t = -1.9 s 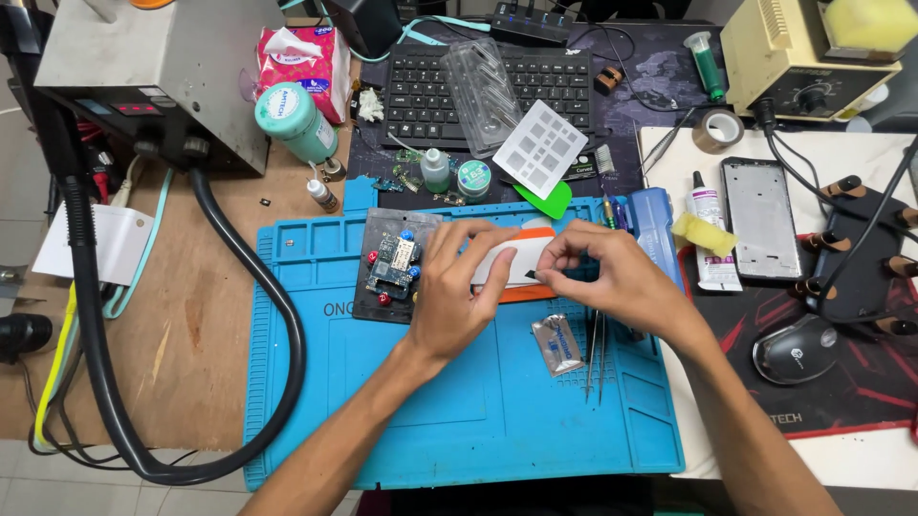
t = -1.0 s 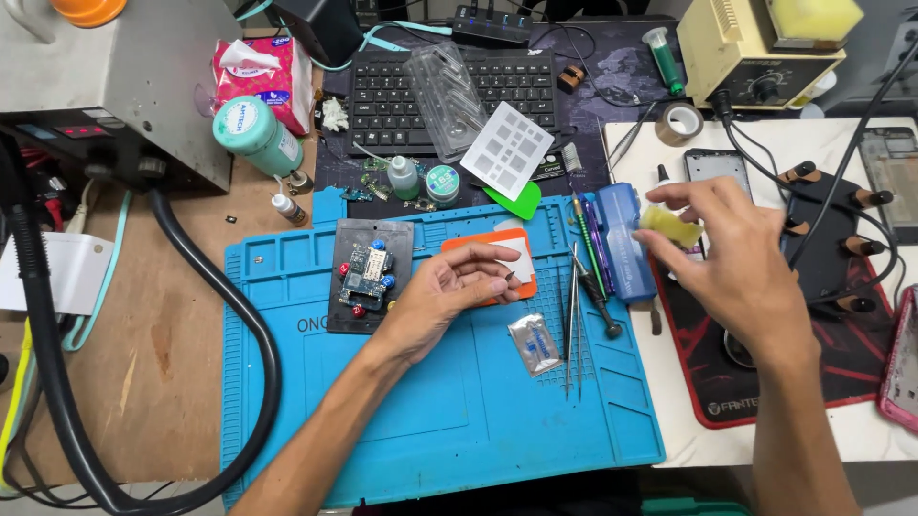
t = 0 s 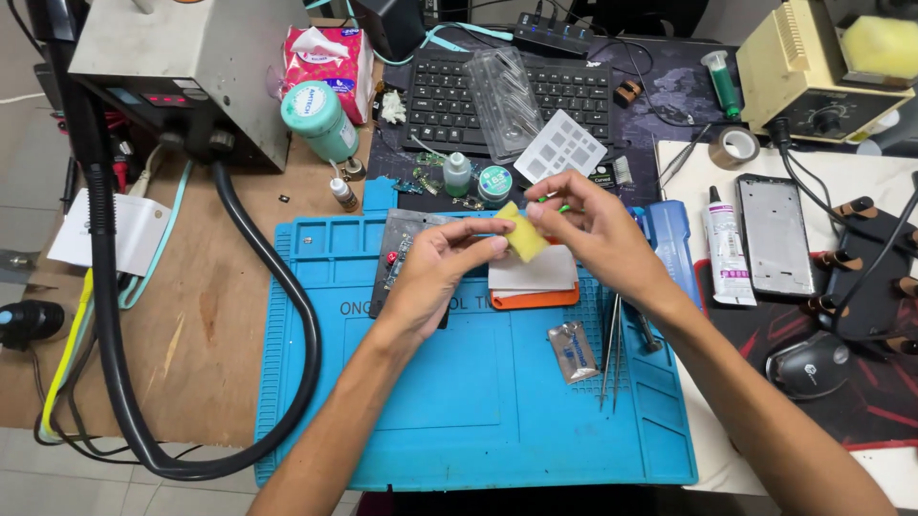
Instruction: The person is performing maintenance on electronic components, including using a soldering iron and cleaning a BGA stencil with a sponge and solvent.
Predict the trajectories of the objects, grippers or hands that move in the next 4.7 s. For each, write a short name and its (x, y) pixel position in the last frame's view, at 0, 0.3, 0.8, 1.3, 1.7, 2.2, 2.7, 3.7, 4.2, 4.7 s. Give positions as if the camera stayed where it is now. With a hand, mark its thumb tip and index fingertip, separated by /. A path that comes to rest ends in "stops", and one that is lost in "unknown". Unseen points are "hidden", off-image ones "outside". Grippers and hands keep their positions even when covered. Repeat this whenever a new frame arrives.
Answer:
small yellow sponge piece: (521, 232) (485, 217) (489, 209) (534, 236) (535, 236) (536, 235) (536, 235) (559, 259) (558, 259) (552, 245)
needle-tip solvent bottle: (458, 175) (458, 175) (502, 137) (618, 239) (619, 242) (623, 241) (621, 242) (615, 181) stops
left hand: (510, 244)/(512, 220) (480, 228)/(480, 204) (483, 229)/(486, 207) (530, 267)/(535, 249) (528, 267)/(535, 251) (529, 267)/(535, 250) (529, 267)/(535, 250) (527, 277)/(540, 253) (531, 269)/(542, 247) (518, 256)/(529, 238)
right hand: (530, 214)/(527, 190) (482, 185)/(470, 148) (483, 159)/(497, 132) (616, 267)/(618, 221) (616, 267)/(620, 225) (618, 267)/(624, 223) (612, 272)/(620, 233) (613, 200)/(624, 163) (562, 253)/(550, 224) (545, 262)/(543, 236)

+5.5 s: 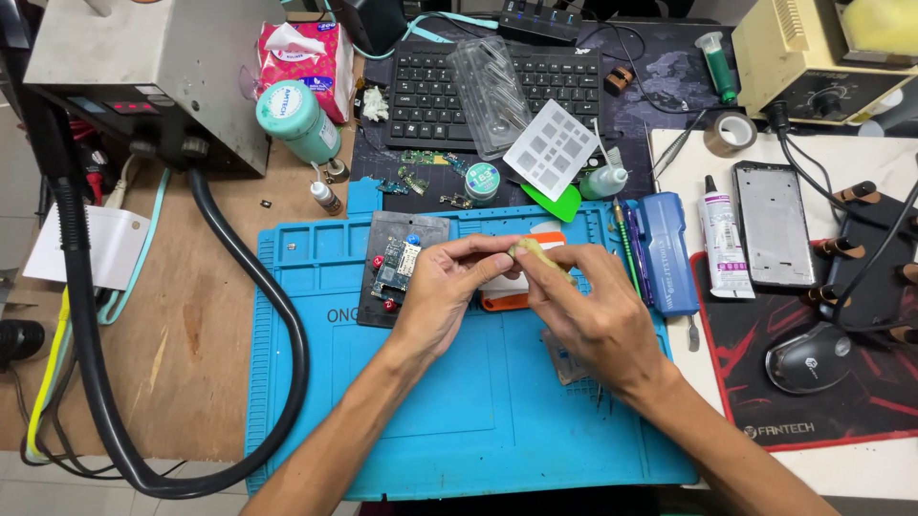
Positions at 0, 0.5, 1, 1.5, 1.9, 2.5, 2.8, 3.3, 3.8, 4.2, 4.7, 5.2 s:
small black chip: hidden hidden hidden (509, 254) (514, 257) (521, 261) (524, 263) (540, 261) hidden hidden hidden (532, 268)
small yellow sponge piece: (534, 251) (524, 245) (522, 246) (545, 253) (529, 259) (536, 267) (566, 264) (575, 268) (557, 276) (560, 272) (558, 275) (576, 276)
left hand: (517, 259)/(519, 236) (514, 255)/(514, 236) (511, 255)/(513, 234) (505, 261)/(515, 240) (519, 266)/(521, 245) (522, 264)/(527, 246) (523, 262)/(529, 255) (526, 263)/(533, 255) (531, 266)/(530, 253) (526, 265)/(524, 243) (523, 262)/(530, 246) (527, 268)/(534, 246)
right hand: (536, 274)/(525, 258) (528, 269)/(515, 251) (524, 275)/(513, 259) (558, 272)/(549, 251) (531, 285)/(520, 269) (529, 275)/(521, 249) (535, 264)/(536, 251) (541, 267)/(540, 256) (527, 277)/(529, 261) (529, 267)/(525, 259) (539, 268)/(537, 260) (545, 268)/(546, 258)

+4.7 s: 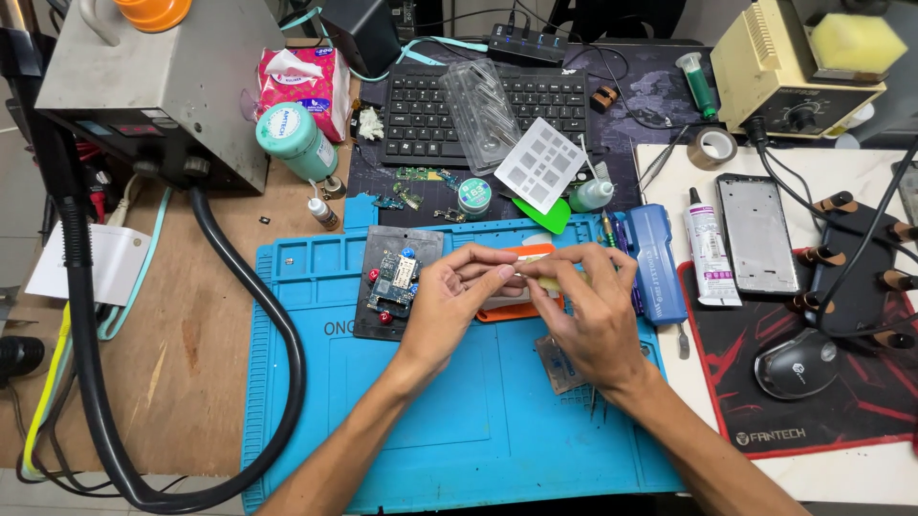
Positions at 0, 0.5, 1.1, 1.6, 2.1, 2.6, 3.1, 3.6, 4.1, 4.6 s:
small yellow sponge piece: (549, 284) (566, 284) (576, 280) (572, 286) (570, 283) (556, 289) (582, 278) (568, 290) (578, 274) (549, 268)
left hand: (514, 271)/(521, 256) (518, 277)/(525, 255) (509, 275)/(518, 250) (516, 281)/(516, 254) (511, 279)/(508, 250) (516, 277)/(514, 256) (526, 279)/(534, 246) stops
right hand: (530, 277)/(528, 269) (536, 277)/(537, 267) (537, 273)/(531, 266) (531, 278)/(529, 273) (521, 284)/(524, 275) (513, 288)/(523, 274) (537, 264)/(539, 265) (536, 267)/(536, 280) (595, 235)/(573, 255) (542, 281)/(540, 252)

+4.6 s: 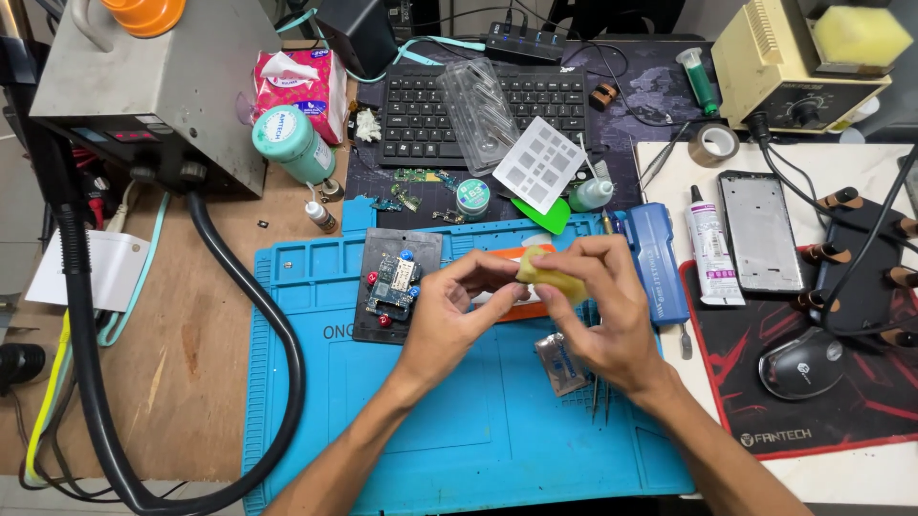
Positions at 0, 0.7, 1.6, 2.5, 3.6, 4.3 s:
small yellow sponge piece: (549, 272) (552, 288) (552, 287) (559, 298) (554, 304) (568, 305)
left hand: (528, 289)/(531, 267) (529, 285)/(535, 271) (523, 272)/(532, 272) (530, 285)/(534, 273) (511, 276)/(514, 279) (523, 284)/(526, 288)
right hand: (542, 286)/(539, 256) (537, 284)/(535, 277) (538, 283)/(532, 273) (538, 288)/(536, 283) (523, 297)/(524, 271) (531, 294)/(530, 279)

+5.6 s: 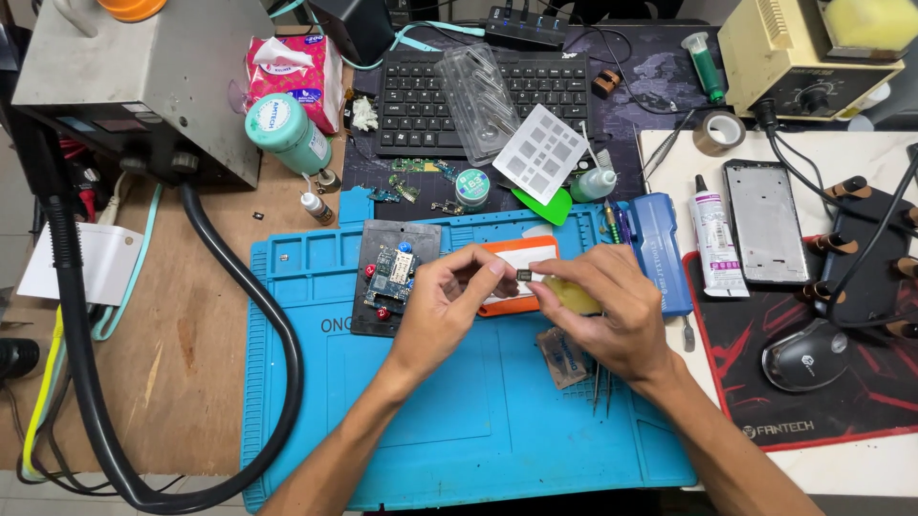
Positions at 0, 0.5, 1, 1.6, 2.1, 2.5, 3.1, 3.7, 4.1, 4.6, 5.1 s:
small yellow sponge piece: (572, 295) (543, 281) (597, 247) (621, 232) (595, 255) stops
left hand: (506, 263)/(521, 277) (500, 279)/(505, 274) (505, 287)/(511, 277) (500, 291)/(504, 277) (492, 297)/(498, 273) (488, 297)/(498, 271) (522, 307)/(531, 273) (511, 308)/(522, 280) (497, 316)/(512, 295) (496, 320)/(505, 288) (499, 314)/(512, 249)
right hand: (535, 281)/(535, 268) (526, 278)/(523, 264) (565, 247)/(571, 225) (594, 245)/(604, 219) (550, 296)/(551, 290) (554, 287)/(556, 286) (560, 291)/(551, 282) (519, 331)/(521, 260) (518, 331)/(522, 261) (533, 323)/(530, 266) (536, 309)/(537, 262)

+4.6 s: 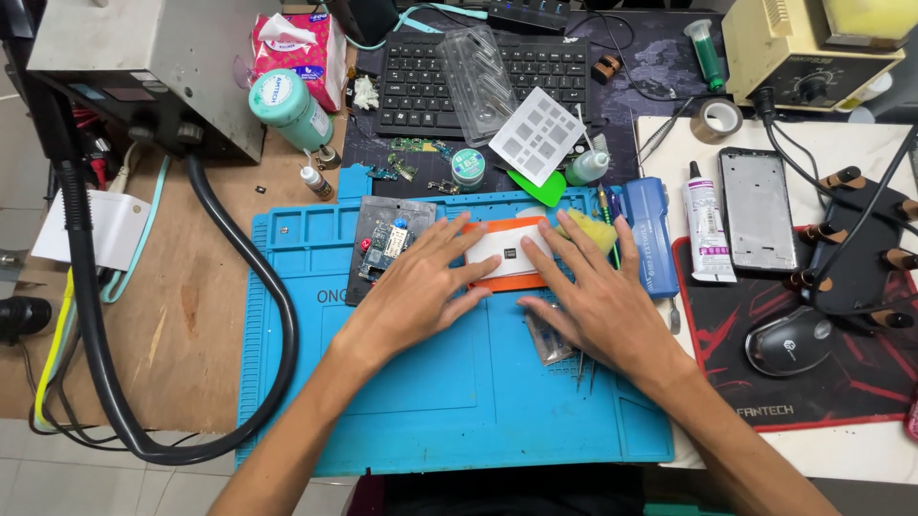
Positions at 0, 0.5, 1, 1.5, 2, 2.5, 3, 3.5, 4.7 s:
metal BGA stencil: (536, 136) (536, 136) (535, 137) (531, 129) (524, 276) (513, 252) (435, 179) (522, 247) (537, 245)
left hand: (488, 296)/(498, 266) (493, 293)/(507, 229) (494, 240)/(466, 245) (473, 228)/(460, 247) (501, 261)/(508, 263) (491, 239)/(496, 221) (399, 178)/(400, 181) (470, 224)/(491, 221) (448, 210)/(465, 246)
right hand: (524, 302)/(523, 246) (528, 288)/(530, 242) (508, 210)/(510, 184) (508, 196)/(517, 161) (533, 240)/(545, 210) (544, 226)/(526, 214) (577, 195)/(563, 174) (579, 224)/(567, 235) (588, 219)/(581, 233)

